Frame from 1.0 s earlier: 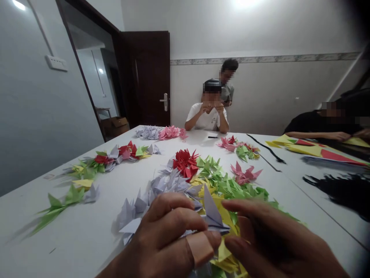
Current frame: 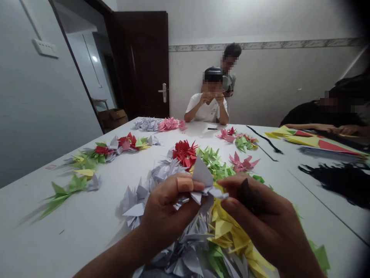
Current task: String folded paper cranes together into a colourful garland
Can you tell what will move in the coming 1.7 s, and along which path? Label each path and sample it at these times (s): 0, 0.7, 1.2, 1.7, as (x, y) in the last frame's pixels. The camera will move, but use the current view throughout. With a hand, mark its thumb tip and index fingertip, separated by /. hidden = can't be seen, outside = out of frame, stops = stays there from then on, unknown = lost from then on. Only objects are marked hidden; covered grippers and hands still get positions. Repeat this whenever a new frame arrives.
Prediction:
black tweezers: (247, 196) (224, 205) (220, 197) hidden
left hand: (201, 198)/(206, 193) (195, 193)/(200, 186) (195, 194)/(200, 187) (195, 193)/(197, 190)
right hand: (225, 201)/(224, 191) (218, 203)/(210, 203) (218, 200)/(210, 202) unknown

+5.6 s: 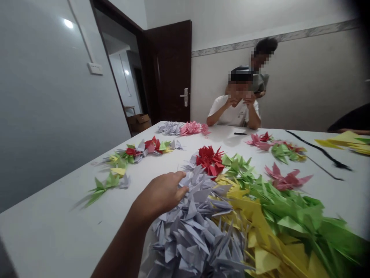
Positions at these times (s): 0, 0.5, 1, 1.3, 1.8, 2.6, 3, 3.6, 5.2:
pale lavender paper crane: (124, 181) (124, 184) (196, 167) (267, 223) (260, 228) (247, 210) (250, 218) (244, 208) hidden
black tweezers: hidden hidden (326, 261) (307, 257) (299, 254) (270, 236) (267, 232) (268, 229) hidden
left hand: (186, 187)/(185, 177) (135, 173)/(133, 169) (177, 170)/(178, 168) (235, 236)/(249, 243) (229, 226)/(253, 228) (221, 214)/(240, 213) (222, 215)/(242, 215) (217, 210)/(232, 205) (118, 170)/(115, 166)

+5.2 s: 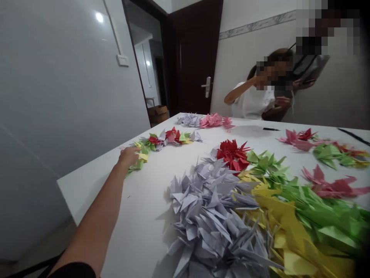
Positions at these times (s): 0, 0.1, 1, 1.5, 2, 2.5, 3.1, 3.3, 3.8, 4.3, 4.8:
green paper crane: (136, 164) (138, 164) (270, 176) (301, 202) (303, 217) (277, 196) (291, 209) (289, 207) (293, 206) (260, 172) (263, 169)
black tweezers: hidden hidden hidden outside (368, 248) (315, 239) (300, 229) (301, 227) (304, 222) (306, 217) (304, 218)
left hand: (143, 153)/(140, 150) (142, 155)/(141, 151) (242, 184)/(258, 190) (277, 219)/(295, 229) (263, 219)/(287, 182) (243, 194)/(269, 164) (258, 201)/(282, 189) (255, 201)/(282, 188) (255, 201)/(297, 186) (252, 184)/(253, 170) (271, 187)/(263, 175)

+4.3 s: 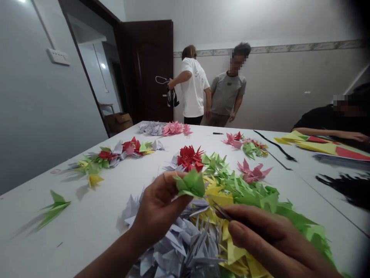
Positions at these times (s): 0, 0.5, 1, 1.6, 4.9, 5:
green paper crane: (191, 185) (190, 183) (194, 186) (208, 199) hidden hidden
green paper crane: (56, 207) (56, 207) (56, 207) (56, 207) (221, 198) (218, 209)
black tweezers: (228, 216) (228, 217) (230, 219) (234, 206) (263, 221) (260, 225)
left hand: (192, 195)/(191, 181) (201, 197)/(197, 185) (206, 202)/(202, 188) (215, 221)/(208, 193) (210, 234)/(232, 228) (210, 236)/(234, 230)
right hand: (225, 221)/(213, 215) (216, 217)/(207, 216) (217, 216)/(219, 233) (213, 215)/(214, 211) (231, 219)/(226, 209) (228, 220)/(221, 217)

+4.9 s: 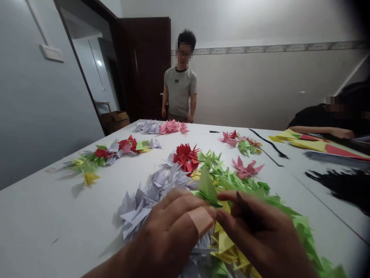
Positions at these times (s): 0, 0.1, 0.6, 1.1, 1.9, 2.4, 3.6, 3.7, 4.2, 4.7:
green paper crane: (208, 191) (206, 200) (203, 212) (191, 186) (202, 198) (203, 196) (195, 189) (188, 187) (187, 184) (190, 186)
black tweezers: (247, 212) (245, 215) (244, 204) (231, 208) (212, 213) (213, 213) (214, 207) (219, 207) stops
left hand: (199, 225)/(217, 217) (199, 226)/(219, 219) (201, 217)/(200, 196) (189, 196)/(188, 179) (191, 201)/(198, 192) (192, 199)/(200, 192) (189, 193)/(193, 186) (188, 185)/(187, 182) (189, 185)/(188, 182) (192, 184)/(191, 183)
right hand: (219, 210)/(215, 201) (217, 211)/(210, 210) (220, 200)/(214, 200) unknown

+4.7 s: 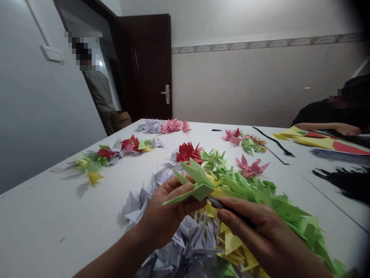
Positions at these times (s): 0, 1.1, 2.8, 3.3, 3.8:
green paper crane: (195, 185) (210, 197) (195, 213) stops
yellow paper crane: (94, 178) (94, 178) (94, 178) (95, 177) (161, 168)
black tweezers: (227, 209) (227, 211) hidden hidden (219, 221)
left hand: (197, 184)/(196, 183) (197, 204)/(206, 192) (133, 165)/(134, 156) (105, 174)/(100, 172) (167, 157)/(167, 154)
right hand: (218, 211)/(212, 223) (216, 209)/(223, 232) unknown

